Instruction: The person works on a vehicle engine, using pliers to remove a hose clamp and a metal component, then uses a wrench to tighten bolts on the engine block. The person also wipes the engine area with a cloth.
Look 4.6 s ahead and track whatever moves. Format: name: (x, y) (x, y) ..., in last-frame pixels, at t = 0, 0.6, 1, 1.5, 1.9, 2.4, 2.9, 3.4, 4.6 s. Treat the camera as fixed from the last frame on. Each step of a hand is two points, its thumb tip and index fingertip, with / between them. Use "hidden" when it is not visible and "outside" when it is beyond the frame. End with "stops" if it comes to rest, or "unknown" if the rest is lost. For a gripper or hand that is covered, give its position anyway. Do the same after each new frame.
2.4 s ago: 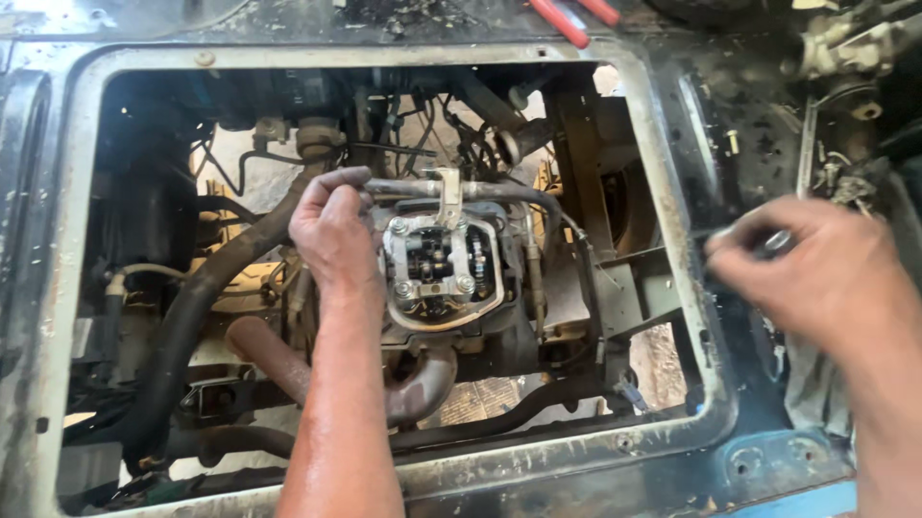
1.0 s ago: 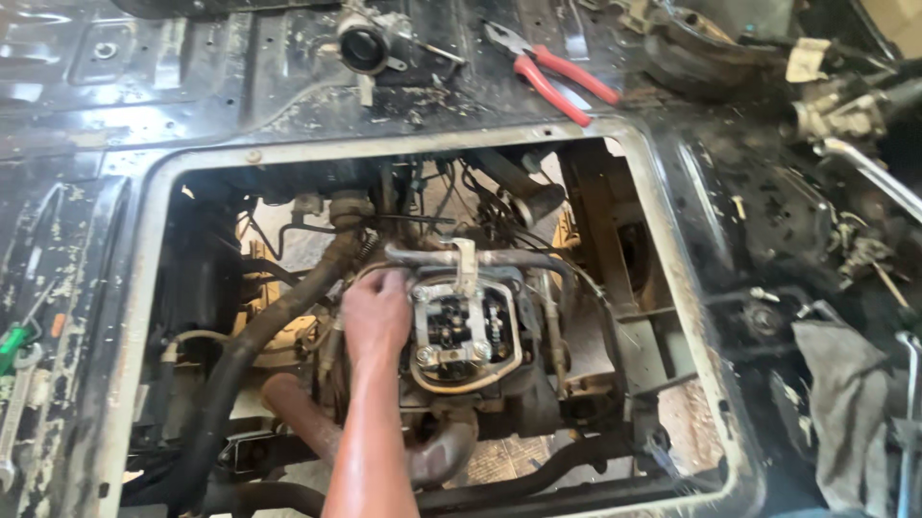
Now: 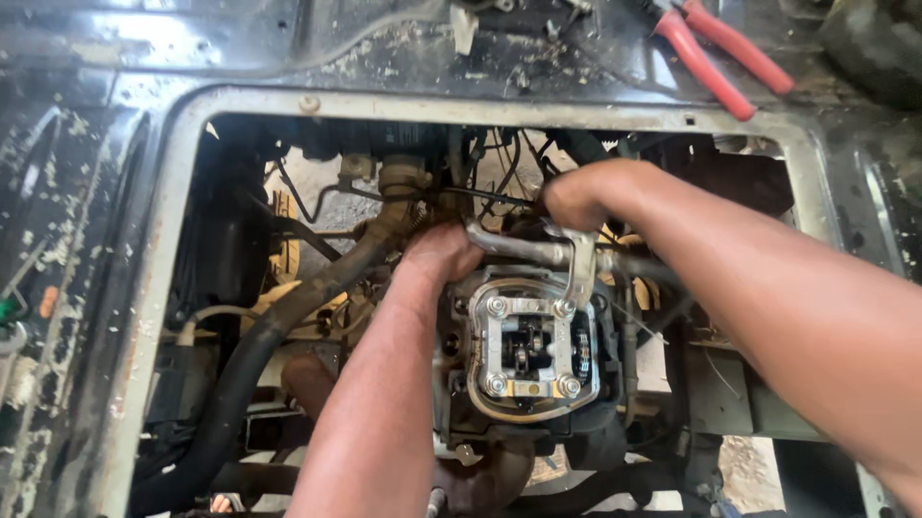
left hand: (480, 241)/(473, 241) (474, 244)/(466, 245) (470, 237)/(465, 247) (474, 249)/(468, 248) (478, 248)/(468, 242) (473, 253)/(466, 246) (467, 255)/(464, 244) (468, 250)/(471, 237) (461, 244)/(454, 230)
right hand: (585, 237)/(586, 237) (528, 235)/(527, 241) (522, 223)/(512, 221) (525, 236)/(544, 247) (499, 228)/(516, 235) (489, 228)/(501, 231) (506, 239)/(524, 243) (503, 244)/(515, 242) (498, 226)/(503, 227)

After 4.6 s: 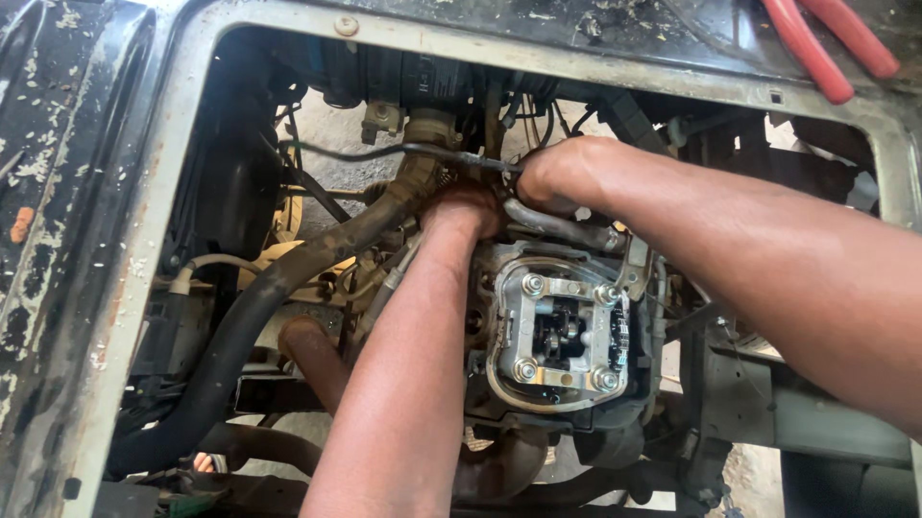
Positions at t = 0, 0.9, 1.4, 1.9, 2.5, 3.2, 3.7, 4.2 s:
silver ring wrench: hidden (568, 187) (555, 169) (754, 250) (723, 231) (723, 231) (740, 228) (729, 222)
left hand: (492, 217)/(483, 200) (486, 223)/(485, 206) (493, 222)/(488, 208) (467, 217)/(461, 210) (449, 229)/(440, 224) (440, 224)/(431, 219) stops
right hand: (536, 201)/(539, 203) (533, 204)/(541, 217) (580, 191)/(579, 186) (770, 292)/(780, 285) (741, 262)/(744, 263) (740, 260)/(741, 262) (752, 260)/(752, 261) (745, 257)/(748, 258)

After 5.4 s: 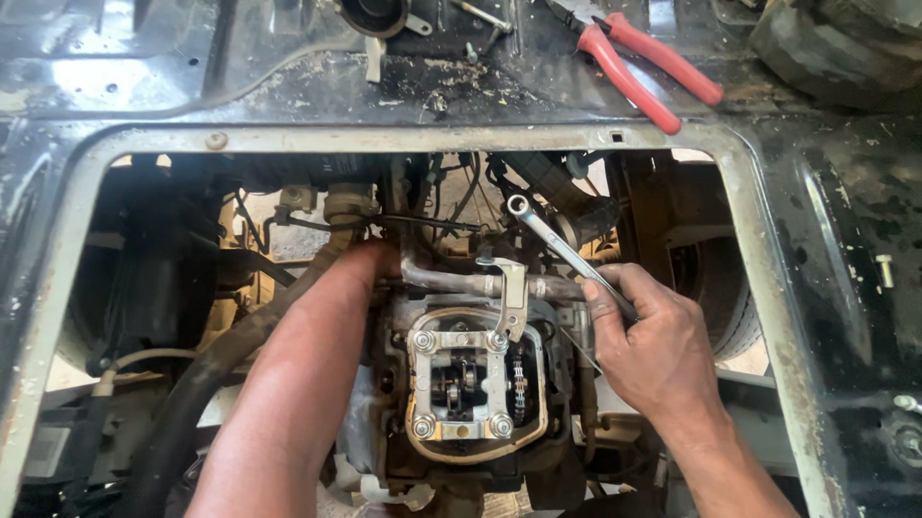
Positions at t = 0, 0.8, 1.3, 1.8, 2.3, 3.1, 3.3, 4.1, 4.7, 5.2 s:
silver ring wrench: (571, 256) (571, 256) (574, 253) (572, 250) (570, 253) (587, 251) (579, 249) (593, 226) outside hidden
metal pipe with bracket and hose: (513, 286) (513, 286) (513, 286) (513, 286) (513, 286) (513, 286) (513, 286) (489, 288) (490, 277) (501, 284)
left hand: (392, 273)/(386, 272) (392, 273)/(386, 274) (393, 275)/(386, 276) (393, 276)/(386, 278) (393, 277)/(385, 280) (543, 289)/(593, 253) outside (352, 291)/(343, 309) (371, 274)/(363, 295) (411, 305)/(413, 284)
right hand: (588, 281)/(596, 276) (588, 282)/(593, 280) (589, 281)/(594, 281) (585, 280)/(590, 282) (583, 279)/(588, 283) (599, 278)/(606, 280) (604, 285)/(615, 288) (608, 267)/(612, 243) outside (193, 330)/(191, 249)

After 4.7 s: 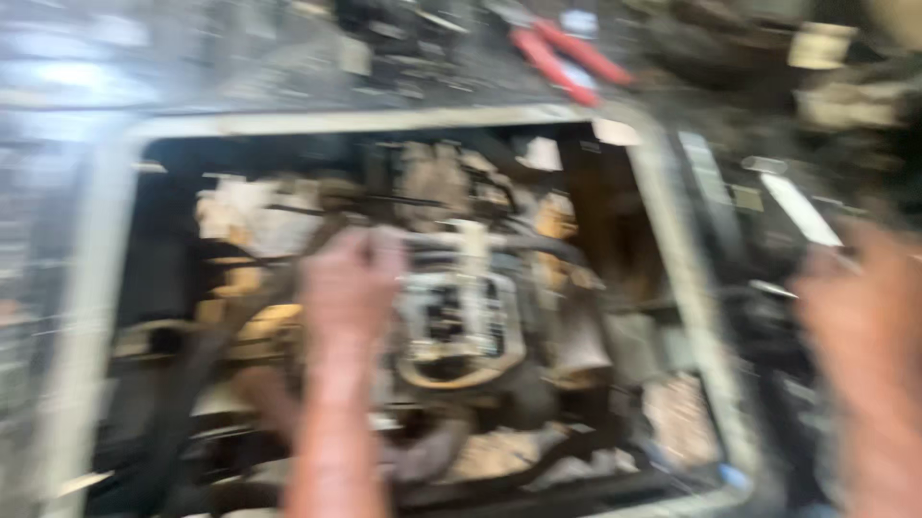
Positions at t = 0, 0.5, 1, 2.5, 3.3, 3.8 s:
slim metal spanner: hidden outside outside (542, 471) (521, 434) (523, 437)
metal pipe with bracket and hose: (470, 245) (468, 241) (443, 225) (481, 260) stops
left hand: (389, 230)/(379, 251) (436, 234)/(428, 228) (424, 231)/(419, 260) (419, 249)/(416, 264) (410, 251)/(411, 264) (422, 257)/(422, 259)
right hand: (788, 248)/(806, 221) (274, 259)/(272, 197) outside (576, 469)/(570, 433) (557, 436)/(582, 442) (557, 444)/(575, 438)

